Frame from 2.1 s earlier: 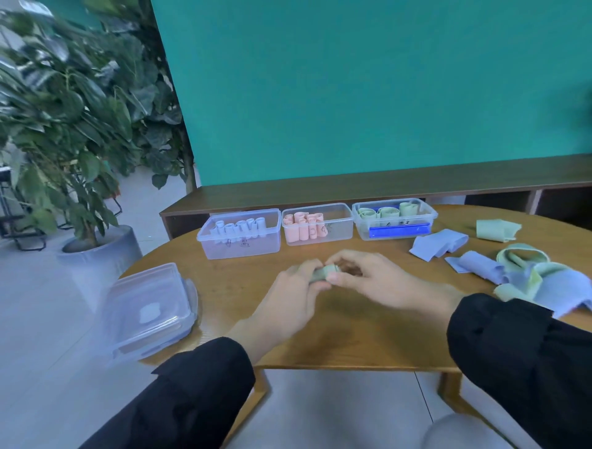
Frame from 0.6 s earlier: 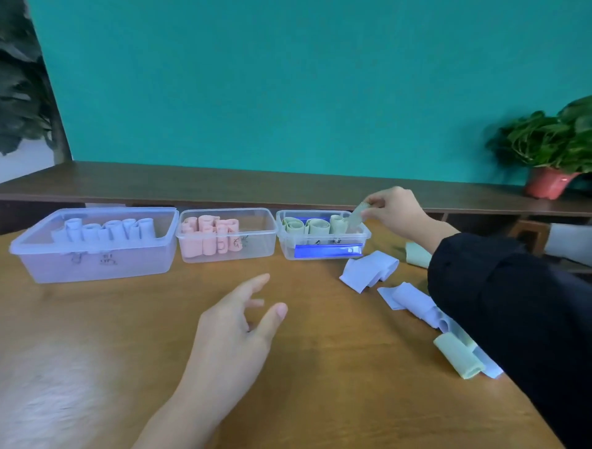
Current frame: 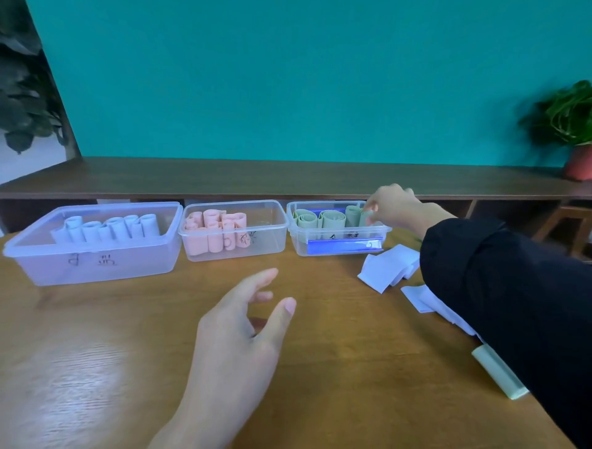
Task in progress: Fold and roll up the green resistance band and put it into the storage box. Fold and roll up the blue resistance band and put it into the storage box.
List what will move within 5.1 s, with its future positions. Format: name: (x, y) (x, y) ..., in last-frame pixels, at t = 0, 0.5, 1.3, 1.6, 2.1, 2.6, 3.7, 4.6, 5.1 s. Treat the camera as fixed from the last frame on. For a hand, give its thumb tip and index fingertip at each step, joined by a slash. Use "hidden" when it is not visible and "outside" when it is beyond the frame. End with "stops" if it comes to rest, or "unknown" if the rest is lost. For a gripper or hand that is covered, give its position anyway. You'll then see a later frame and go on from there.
blue 20 lb resistance band: (389, 267) (389, 267) (386, 262) (365, 266) (290, 311) (181, 397) (224, 361) (208, 397) (214, 392)
left hand: (290, 303)/(279, 273) (299, 307)/(286, 272) (292, 360)/(285, 321) (263, 359)/(256, 318) (202, 336)/(167, 257) outside outside outside outside
right hand: (368, 219)/(365, 208) (370, 219)/(366, 208) (362, 288)/(374, 291) (369, 268)/(377, 283) (318, 192)/(318, 217) (188, 127)/(181, 153) (230, 266)/(230, 259) outside outside

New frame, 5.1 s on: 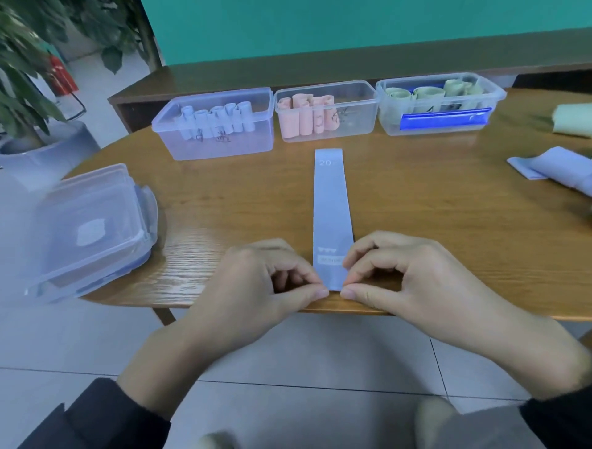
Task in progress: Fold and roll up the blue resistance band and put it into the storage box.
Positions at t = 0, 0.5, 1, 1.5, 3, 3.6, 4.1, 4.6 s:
blue 20 lb resistance band: (332, 218) (332, 218) (331, 218) (332, 216) (332, 209) (331, 203) (332, 198) (331, 195)
left hand: (321, 291)/(315, 291) (320, 276)/(314, 283) (322, 271)/(330, 276) (323, 283)/(319, 281) (333, 278)/(324, 255) (371, 313)/(325, 233) (368, 284)/(324, 206) (357, 273)/(330, 243)
right hand: (345, 294)/(351, 294) (345, 279)/(359, 289) (351, 279)/(340, 285) (343, 286)/(343, 284) (346, 244)/(354, 246) (352, 265)/(341, 249) (343, 259)/(333, 225) (339, 253)/(334, 218)

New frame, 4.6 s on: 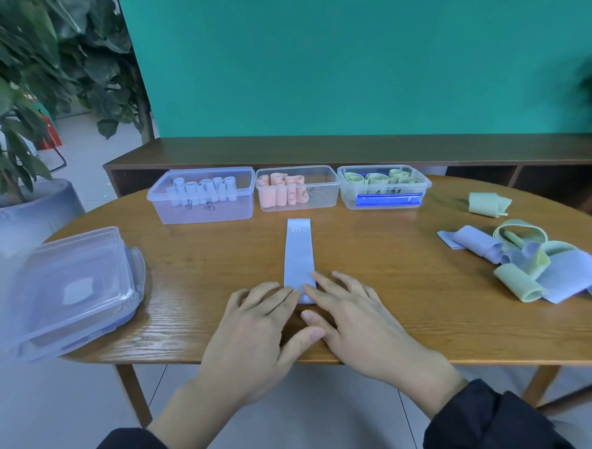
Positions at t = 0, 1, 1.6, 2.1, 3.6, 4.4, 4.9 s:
blue 20 lb resistance band: (299, 260) (298, 254) (299, 247) (299, 243) (298, 238) (290, 288) (294, 286)
left hand: (319, 326)/(298, 301) (318, 327)/(297, 277) (326, 300)/(297, 257) (323, 299)/(300, 253) (295, 251)/(296, 240) (290, 306)/(292, 303) (286, 293)/(293, 288)
right hand: (305, 309)/(302, 279) (303, 301)/(304, 269) (306, 293)/(303, 259) (302, 283)/(303, 249) (310, 255)/(302, 243) (308, 303)/(307, 299) (302, 301)/(301, 293)

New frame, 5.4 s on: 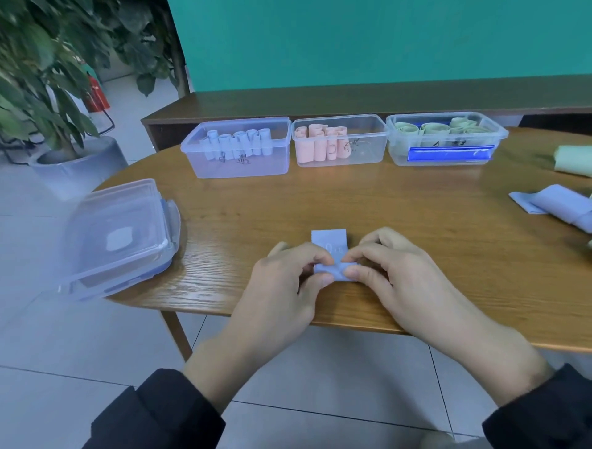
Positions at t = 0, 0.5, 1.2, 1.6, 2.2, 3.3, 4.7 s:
blue 20 lb resistance band: (332, 259) (335, 253) (330, 238) (325, 228) (300, 206) (217, 153) (281, 140)
left hand: (324, 274)/(331, 267) (321, 252)/(325, 257) (320, 245)/(316, 218) (319, 241)/(316, 216) (288, 213)/(298, 207) (216, 164)/(217, 156) (235, 154)/(225, 141)
right hand: (349, 268)/(344, 266) (343, 270)/(341, 253) (337, 248)/(332, 230) (334, 232)/(323, 220) (307, 213)/(302, 195) (218, 145)/(223, 142) (277, 133)/(282, 128)

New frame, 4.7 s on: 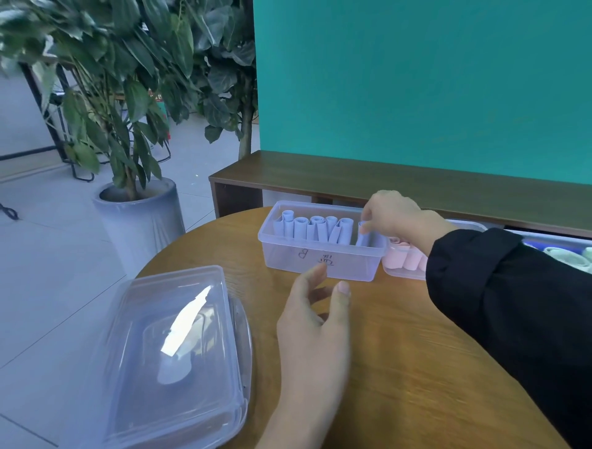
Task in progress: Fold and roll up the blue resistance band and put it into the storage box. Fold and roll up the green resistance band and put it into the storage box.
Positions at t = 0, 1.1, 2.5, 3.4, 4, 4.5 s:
left hand: (344, 283)/(332, 263) (410, 320)/(401, 300) outside outside/(582, 363) unknown
right hand: (361, 227)/(366, 221) (474, 286)/(469, 290) outside outside unknown

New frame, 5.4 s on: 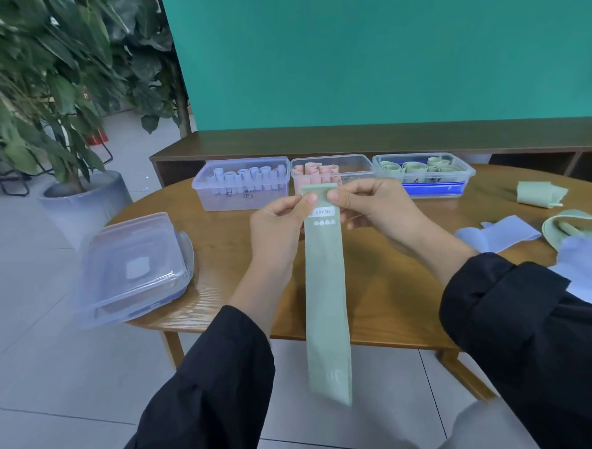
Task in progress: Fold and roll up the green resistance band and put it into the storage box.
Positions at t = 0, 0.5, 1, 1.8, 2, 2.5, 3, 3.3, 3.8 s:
green 30 lb resistance band: (327, 292) (325, 282) (327, 271) (338, 275) (338, 277) (350, 267) (339, 272) (333, 230) (324, 253)
left hand: (315, 198)/(315, 200) (321, 191)/(308, 190) (323, 189)/(317, 182) (310, 187)/(313, 194) (307, 194)/(314, 206) (306, 184)/(308, 187) (302, 163)/(301, 154) (309, 194)/(300, 182) (321, 228)/(335, 223)
right hand: (331, 197)/(330, 201) (336, 195)/(335, 203) (339, 179)/(335, 198) (349, 167)/(353, 178) (363, 165)/(367, 178) (358, 158)/(364, 168) (331, 168)/(324, 179) (345, 197)/(379, 221) (375, 159)/(362, 182)

